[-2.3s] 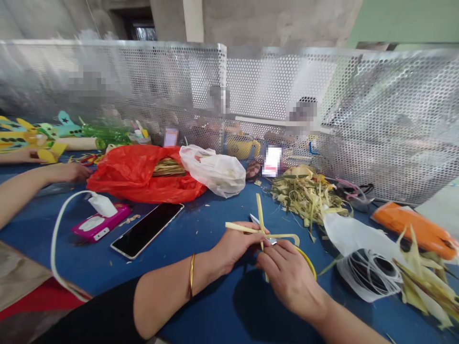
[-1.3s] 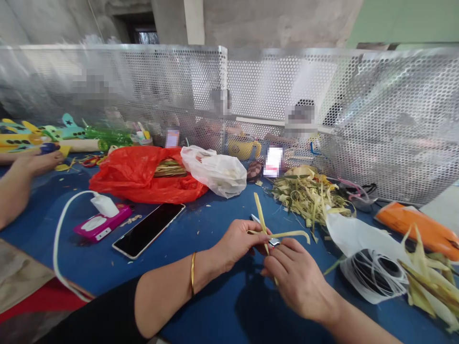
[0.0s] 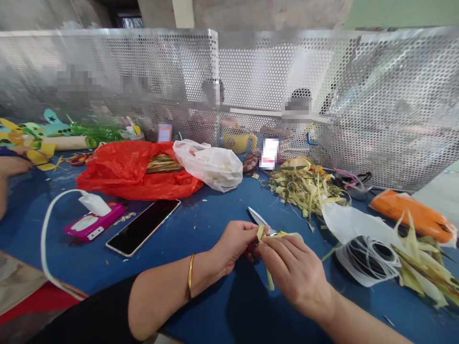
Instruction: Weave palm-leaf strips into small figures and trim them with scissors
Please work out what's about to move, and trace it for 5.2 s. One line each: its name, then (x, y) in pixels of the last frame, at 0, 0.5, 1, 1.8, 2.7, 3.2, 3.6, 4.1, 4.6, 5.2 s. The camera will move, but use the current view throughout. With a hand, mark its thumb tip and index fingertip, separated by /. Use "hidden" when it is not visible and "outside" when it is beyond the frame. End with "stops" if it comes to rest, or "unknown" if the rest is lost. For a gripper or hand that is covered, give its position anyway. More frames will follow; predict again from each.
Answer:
woven palm-leaf cross: (263, 235) (265, 230) (267, 229) (264, 229) (262, 224) (268, 232) (267, 231) (263, 223) (266, 227) (264, 230)
left hand: (273, 226)/(269, 240) (266, 225)/(269, 233) (271, 233)/(272, 235) (266, 225)/(271, 228) (267, 226)/(263, 227) (272, 235)/(273, 234) (276, 240)/(273, 233) (263, 222)/(262, 219) (274, 232)/(270, 227) (270, 236)/(272, 232)
right hand: (268, 255)/(258, 252) (268, 248)/(262, 248) (254, 255)/(247, 249) (268, 232)/(266, 240) (267, 247)/(257, 245) (270, 228)/(274, 237) (267, 229)/(269, 238) (275, 231)/(268, 225) (278, 220)/(276, 230) (269, 226)/(268, 236)

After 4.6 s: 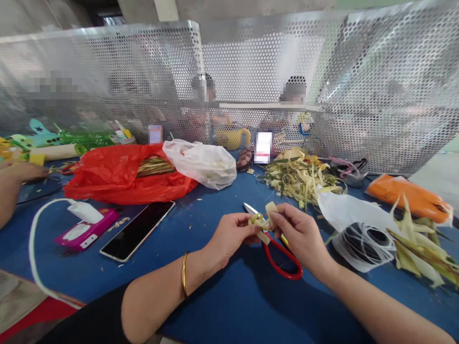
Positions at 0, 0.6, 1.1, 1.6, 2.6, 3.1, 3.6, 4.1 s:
woven palm-leaf cross: (260, 222) (258, 224) (260, 227) (262, 230) (270, 243) (273, 251) (269, 254) (260, 232)
left hand: (267, 225)/(264, 221) (264, 230)/(266, 225) (263, 234)/(265, 229) (261, 234)/(266, 232) (273, 248)/(272, 253) (273, 259)/(271, 261) (282, 263)/(268, 268) (275, 238)/(264, 246)
right hand: (270, 213)/(270, 223) (263, 220)/(263, 230) (262, 223)/(268, 229) (263, 228)/(263, 229) (268, 215)/(272, 228) (270, 214)/(277, 221) (268, 212)/(274, 222) (265, 225)/(261, 232)

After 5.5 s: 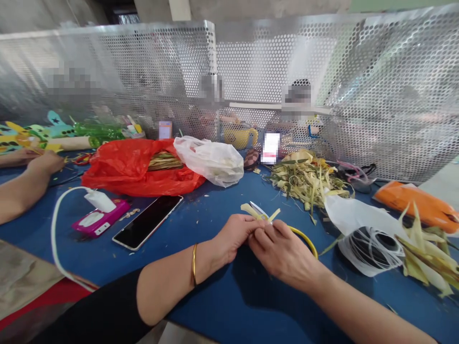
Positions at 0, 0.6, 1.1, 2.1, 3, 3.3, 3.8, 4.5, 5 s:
woven palm-leaf cross: (264, 220) (265, 223) (262, 225) (260, 218) (268, 239) (271, 238) (272, 237) (269, 235) (264, 223)
left hand: (273, 226)/(269, 230) (274, 223)/(267, 230) (274, 223)/(270, 227) (270, 216)/(264, 219) (281, 241)/(270, 250) (287, 247)/(269, 259) (280, 228)/(277, 246) (282, 235)/(279, 246) (271, 211)/(274, 229)
right hand: (257, 247)/(253, 239) (261, 251)/(254, 245) (258, 257)/(256, 261) (274, 222)/(286, 240) (273, 218)/(270, 222) (267, 227)/(274, 238) (279, 206)/(275, 218) (279, 210)/(284, 227) (283, 207)/(285, 220)

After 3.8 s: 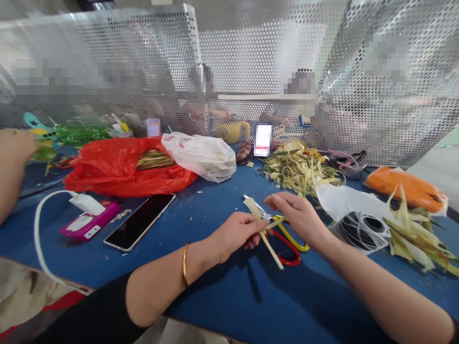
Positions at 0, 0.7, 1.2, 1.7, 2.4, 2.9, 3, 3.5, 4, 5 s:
woven palm-leaf cross: (263, 227) (261, 226) (257, 215) (253, 212) (255, 210) (253, 213) (254, 215) (264, 233) (254, 217) (222, 207)
left hand: (272, 219)/(270, 236) (273, 225)/(271, 236) (262, 202)/(266, 220) (260, 209)/(262, 216) (256, 197)/(263, 213) (260, 206)/(261, 214) (260, 208)/(261, 215) (276, 232)/(271, 239) (264, 213)/(256, 223) (214, 177)/(206, 179)
right hand: (270, 197)/(267, 209) (270, 200)/(276, 217) (273, 197)/(276, 210) (261, 225)/(265, 237) (271, 225)/(274, 236) (272, 229)/(273, 239) (270, 233)/(272, 246) (272, 218)/(275, 228) (319, 197)/(313, 183) (384, 153)/(375, 159)

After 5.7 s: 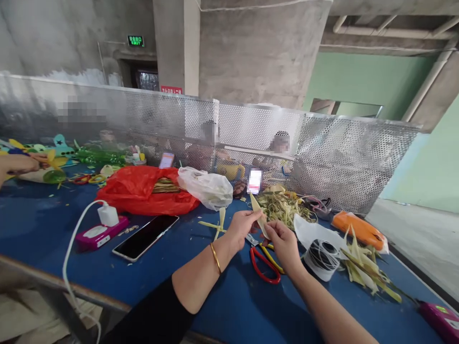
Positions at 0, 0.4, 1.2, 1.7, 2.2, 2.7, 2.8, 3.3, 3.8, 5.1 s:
wide tapered palm leaf: (259, 214) (257, 217) (263, 213) (265, 212) (263, 220) (264, 223) (263, 224) (256, 222) (262, 214) (269, 209)
left hand: (265, 209)/(265, 218) (261, 204)/(261, 218) (264, 207)/(272, 208) (261, 205)/(271, 207) (268, 211)/(263, 217) (271, 217)/(266, 223) (269, 216)/(264, 222) (258, 212)/(253, 216) (258, 211)/(255, 212) (275, 222)/(269, 227)
right hand: (263, 224)/(265, 231) (256, 235)/(259, 234) (268, 227)/(269, 235) (276, 231)/(283, 240) (271, 221)/(266, 227) (266, 225)/(270, 234) (264, 227)/(270, 235) (280, 217)/(281, 221) (274, 222)/(276, 225) (269, 227)/(274, 229)

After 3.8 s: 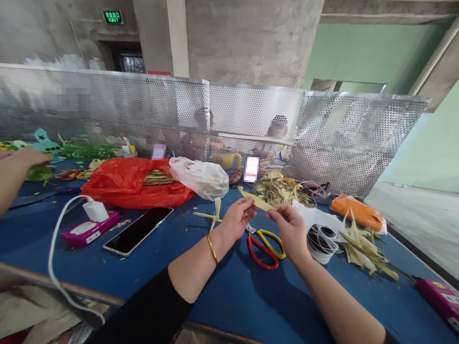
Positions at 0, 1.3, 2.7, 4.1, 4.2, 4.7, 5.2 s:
red and yellow scissors: (254, 232) (254, 232) (254, 232) (269, 208) stops
wide tapered palm leaf: (258, 202) (265, 197) (269, 201) (243, 192) (244, 191) (244, 191) (247, 196)
left hand: (254, 199)/(251, 201) (271, 210)/(266, 215) (265, 209)/(266, 211) (247, 190)/(245, 198) (247, 191)/(243, 196) (243, 193)/(239, 196) (249, 198)/(242, 200)
right hand: (271, 210)/(272, 212) (266, 215)/(271, 217) (278, 204)/(279, 204) (270, 211)/(270, 215) stops

